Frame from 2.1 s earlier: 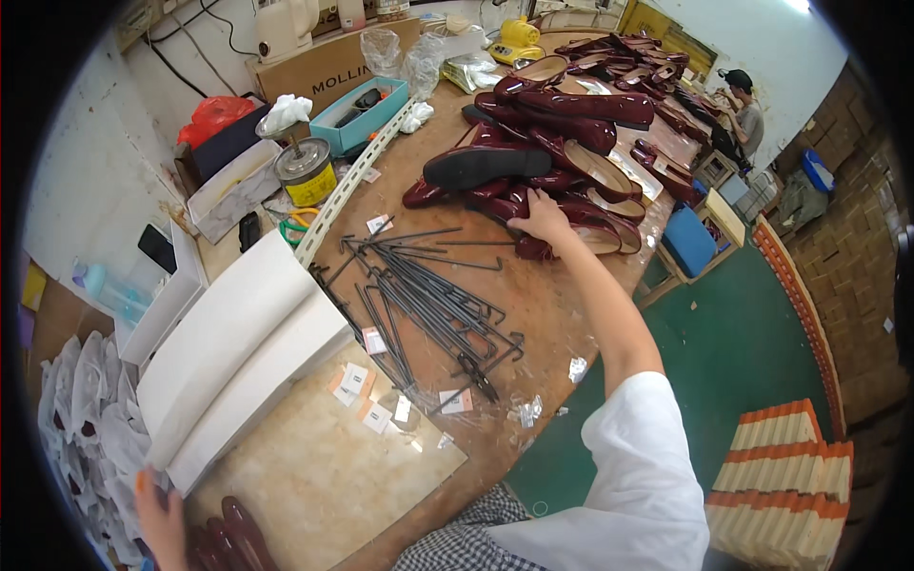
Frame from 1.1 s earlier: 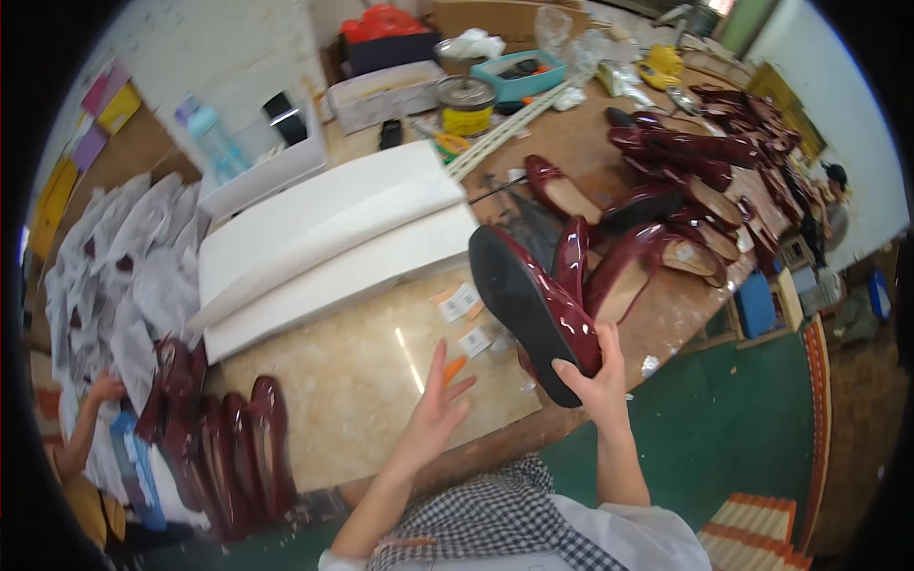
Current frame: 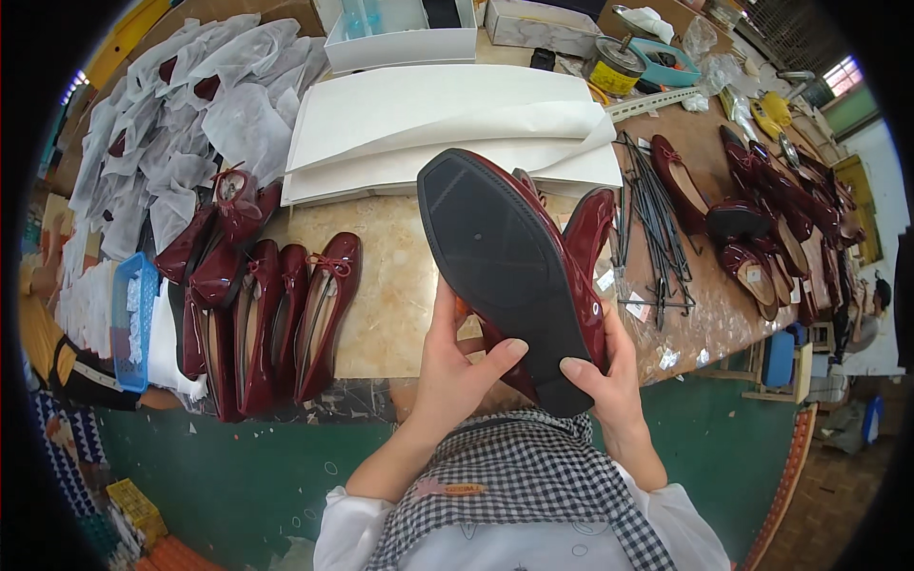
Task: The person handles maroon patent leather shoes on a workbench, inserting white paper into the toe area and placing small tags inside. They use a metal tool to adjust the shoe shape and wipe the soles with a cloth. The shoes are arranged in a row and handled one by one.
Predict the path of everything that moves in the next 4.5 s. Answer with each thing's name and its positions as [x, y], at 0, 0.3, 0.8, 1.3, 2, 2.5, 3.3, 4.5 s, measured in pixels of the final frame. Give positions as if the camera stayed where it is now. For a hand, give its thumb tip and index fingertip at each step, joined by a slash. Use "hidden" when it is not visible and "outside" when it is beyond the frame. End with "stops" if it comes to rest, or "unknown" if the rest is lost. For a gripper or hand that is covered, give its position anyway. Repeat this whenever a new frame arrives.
maroon patent shoe: [507, 278] [462, 314] [374, 299] [420, 310] stops
maroon patent shoe: [526, 193] [490, 249] [490, 249] [423, 276] [478, 292] [470, 307] stops
maroon patent shoe: [587, 243] [560, 266] [550, 294] [644, 289] [669, 299] [544, 298] [548, 279] [536, 248]
white stuffing paper: hidden hidden hidden hidden hidden [442, 126] [489, 118] [543, 298]
left hand: [521, 341]/[457, 255] [432, 326]/[406, 275] [387, 336]/[362, 281] [431, 337]/[427, 306] [416, 340]/[449, 312] [420, 367]/[410, 326] [436, 141]/[409, 91] [545, 356]/[533, 349]
right hand: [560, 361]/[572, 301] [562, 369]/[563, 325] [571, 314]/[581, 284] [642, 309]/[601, 283] [662, 326]/[619, 296] [567, 318]/[570, 292] [559, 311]/[563, 281] [546, 306]/[546, 278]

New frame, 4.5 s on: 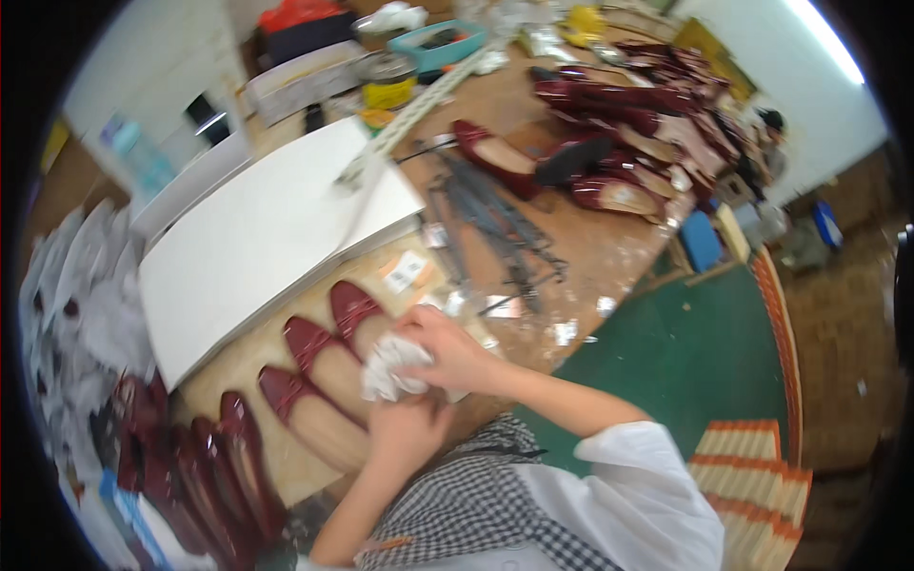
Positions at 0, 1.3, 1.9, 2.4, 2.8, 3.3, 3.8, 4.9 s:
white stuffing paper: [396, 367] [363, 307] stops
white stuffing paper: [271, 243] [400, 367] [342, 392] [312, 354] stops
white stuffing paper: hidden [257, 242] [257, 242] [257, 242] [244, 247] [378, 413] [330, 364] [292, 413]
left hand: [439, 405]/[428, 400] [429, 430]/[422, 412] [414, 408]/[397, 404] [432, 418]/[410, 423] [243, 253]/[224, 237] [383, 436]/[378, 425] [348, 440]/[351, 439] [309, 455]/[280, 430]
right hand: [411, 365]/[398, 338] [427, 350]/[408, 341] [373, 377]/[344, 360] [325, 352]/[300, 320] [386, 366]/[366, 342] [381, 399]/[353, 386] [338, 401]/[313, 391] [484, 251]/[481, 232]

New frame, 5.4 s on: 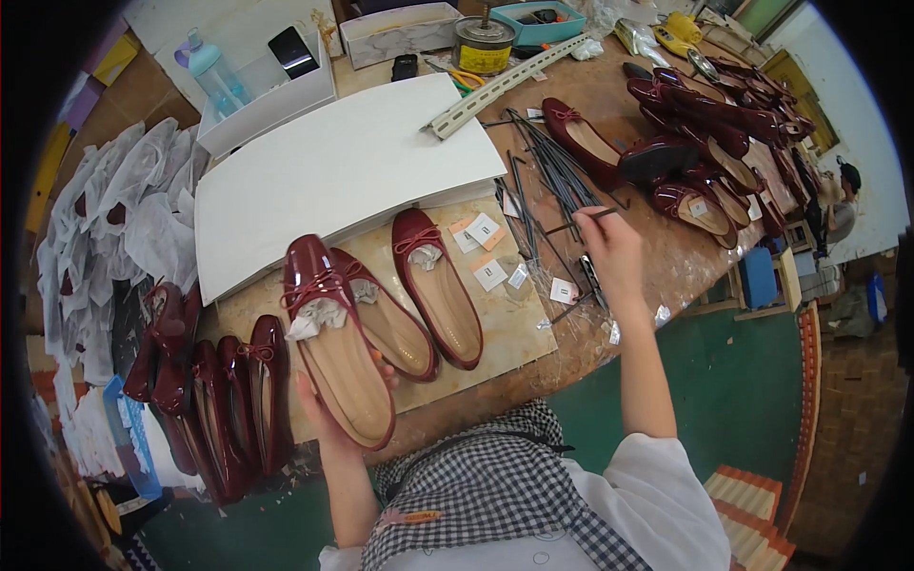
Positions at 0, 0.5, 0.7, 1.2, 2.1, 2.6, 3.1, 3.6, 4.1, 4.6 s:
maroon patent shoe: [337, 343] [315, 326] [310, 326] [324, 337] [292, 372] stops
maroon patent shoe: [386, 317] [386, 317] [386, 317] [386, 317] [373, 309] [361, 317] [367, 320] [348, 343] stops
maroon patent shoe: [437, 288] [437, 288] [437, 288] [437, 288] [437, 288] [437, 288] [437, 288] [417, 310] [432, 315] [446, 294]
white stuffing paper: [424, 257] [424, 257] [424, 257] [424, 257] [424, 257] [424, 257] [424, 257] [402, 268] [435, 281] [449, 256]
white stuffing paper: [363, 291] [363, 291] [363, 291] [363, 291] [357, 279] [338, 288] hidden hidden hidden hidden
white stuffing paper: [316, 318] [308, 295] [304, 298] [320, 311] [294, 350] stops
thin dark shoe support rod: [578, 221] [430, 290] [348, 322] [338, 324] [296, 387] stops
thin dark shoe support rod: hidden hidden hidden hidden [438, 258] [357, 310] [378, 331] [353, 353] stops
thin dark shoe support rod: hidden hidden hidden hidden hidden hidden [542, 214] [555, 235] [586, 211] [565, 227]
left hand: [290, 371]/[350, 337] [287, 351]/[327, 317] [291, 349]/[323, 318] [321, 377]/[349, 337] [369, 345]/[382, 323] [355, 359]/[351, 325] [387, 357]/[348, 320] [398, 319]/[437, 304] [424, 352]/[418, 312] [439, 322]/[431, 290]
right hand: [583, 218]/[584, 212] [443, 311]/[433, 274] [386, 353]/[373, 334] [358, 361]/[353, 334] [470, 312]/[464, 281] [382, 344]/[378, 319] [529, 218]/[536, 216] [561, 217]/[554, 194] [581, 218]/[581, 210] [557, 256]/[556, 231]

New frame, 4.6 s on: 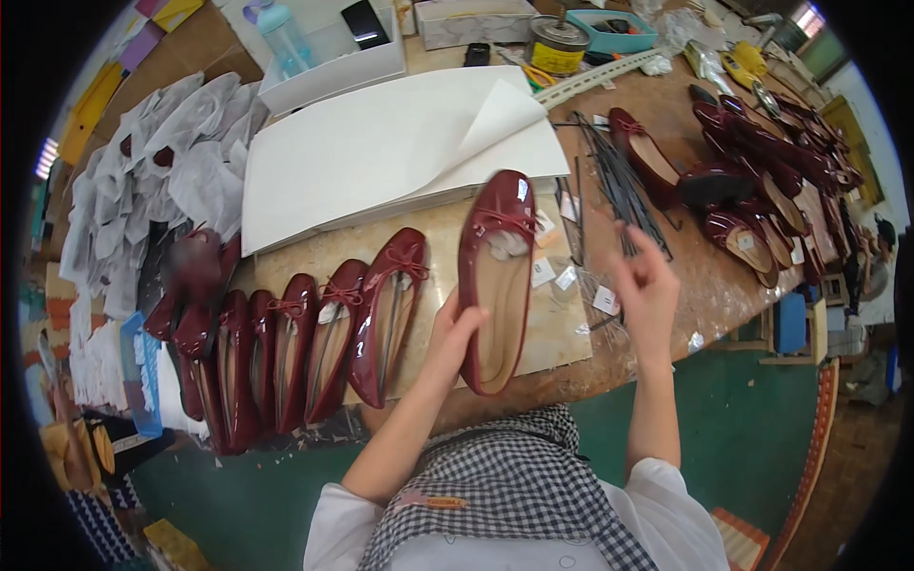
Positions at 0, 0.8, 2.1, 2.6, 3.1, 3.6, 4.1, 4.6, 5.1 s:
maroon patent shoe: [387, 314] [387, 314] [164, 290] [159, 297] [154, 305] stops
maroon patent shoe: [497, 281] [451, 296] [189, 286] hidden hidden hidden [167, 301] stops
maroon patent shoe: [717, 186] [717, 186] [717, 186] [678, 179] [535, 266] [397, 296] [394, 305] [343, 336] [367, 327]
maroon patent shoe: [644, 156] [644, 156] [644, 156] [644, 156] [644, 156] [647, 158] [494, 282] [475, 306] [531, 279]
white stuffing paper: [506, 244] [451, 245] hidden hidden hidden hidden hidden hidden hidden
thin dark shoe support rod: [623, 236] [464, 276] hidden hidden hidden hidden hidden hidden hidden
left hand: [485, 308]/[482, 275] [433, 339]/[429, 287] [141, 296]/[138, 282] [428, 321]/[447, 257] [538, 300]/[520, 254] [398, 319]/[378, 287] [370, 326]/[342, 302] [342, 327]/[376, 295] [354, 317]/[410, 287]
right hand: [612, 263]/[613, 238] [479, 317]/[480, 288] [645, 292]/[641, 275] [693, 205]/[702, 194] [693, 221]/[712, 201] [655, 201]/[668, 174] [520, 371]/[515, 351] [513, 312]/[508, 292] [555, 298]/[507, 306]

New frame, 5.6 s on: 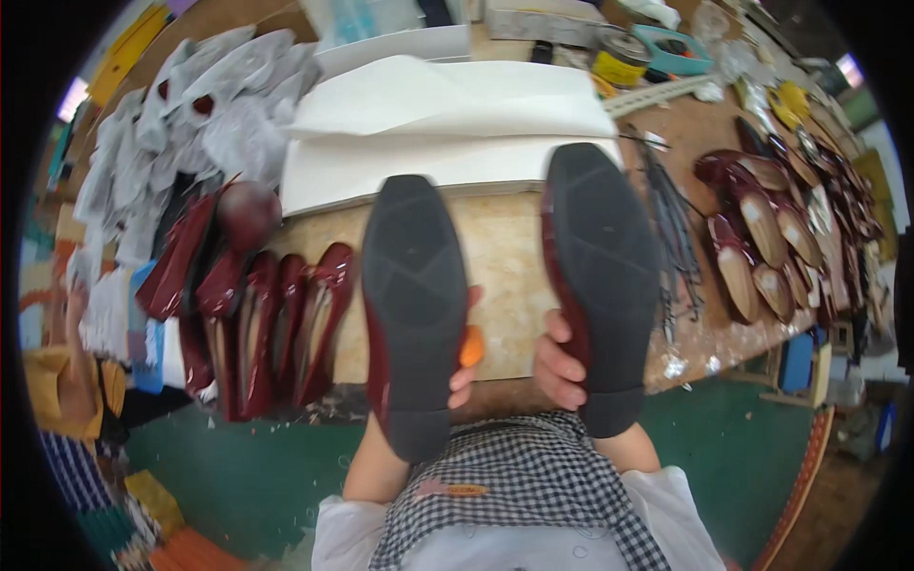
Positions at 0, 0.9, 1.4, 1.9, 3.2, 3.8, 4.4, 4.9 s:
maroon patent shoe: [414, 314] [380, 298] hidden hidden [378, 310] [396, 304] stops
maroon patent shoe: [600, 285] [457, 305] stops
maroon patent shoe: hidden [793, 189] [793, 189] [774, 197] [790, 242] [628, 246] [504, 275] [504, 275]
maroon patent shoe: [744, 168] [744, 168] [708, 160] [675, 156] stops
white stuffing paper: [450, 128] [450, 128] [450, 128] [450, 128] [450, 128] [455, 126] [571, 342] [530, 316]
left hand: [407, 308]/[466, 286] [363, 326]/[355, 304] [358, 304]/[343, 290] [343, 310]/[332, 299] [351, 327]/[347, 314] [441, 150]/[435, 85] [551, 414]/[546, 399] [512, 329]/[514, 306]
right hand: [598, 305]/[558, 330] [574, 274]/[566, 259] [735, 167]/[743, 167] [743, 155]/[747, 151] [760, 279]/[739, 292] [611, 282]/[589, 286] [568, 310]/[558, 280] [537, 355]/[544, 298]

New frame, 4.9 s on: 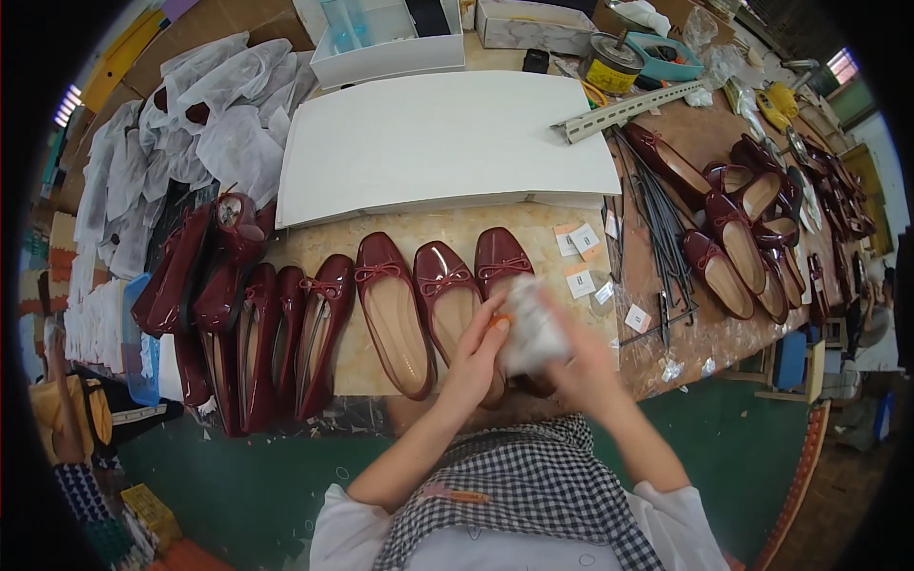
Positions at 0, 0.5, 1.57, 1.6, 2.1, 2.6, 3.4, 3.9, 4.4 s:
maroon patent shoe: [453, 314] [453, 314] [453, 314] [453, 314] [455, 304] [452, 312] [465, 357] stops
maroon patent shoe: [507, 285] [511, 310] [520, 303] stops
white stuffing paper: [531, 325] [508, 293] [524, 289] [524, 289] [524, 289] [524, 289] [524, 289] hidden hidden
white stuffing paper: [443, 143] [443, 143] [549, 388] [539, 385] [466, 343] [447, 292] [444, 293] [444, 293] hidden
maroon patent shoe: hidden hidden hidden hidden [404, 110] [404, 110] [444, 192] [454, 253] [490, 274]
white translucent shoe bag: hidden hidden hidden hidden [404, 116] [404, 116] [422, 198] [428, 229] [418, 186]
left hand: [515, 338]/[517, 315] [550, 400]/[533, 397] [519, 362]/[524, 345] [506, 355]/[508, 337] [501, 392]/[484, 381] [509, 411]/[477, 398] [388, 251]/[390, 207] [385, 270]/[374, 216] [428, 213]/[435, 192]
right hand: [540, 364]/[546, 307] [509, 303]/[509, 263] [533, 344]/[528, 308] [527, 349]/[523, 301] [483, 332]/[473, 309] [451, 283]/[444, 239] [580, 284]/[584, 243] [537, 302]/[524, 277] [585, 312]/[540, 299]

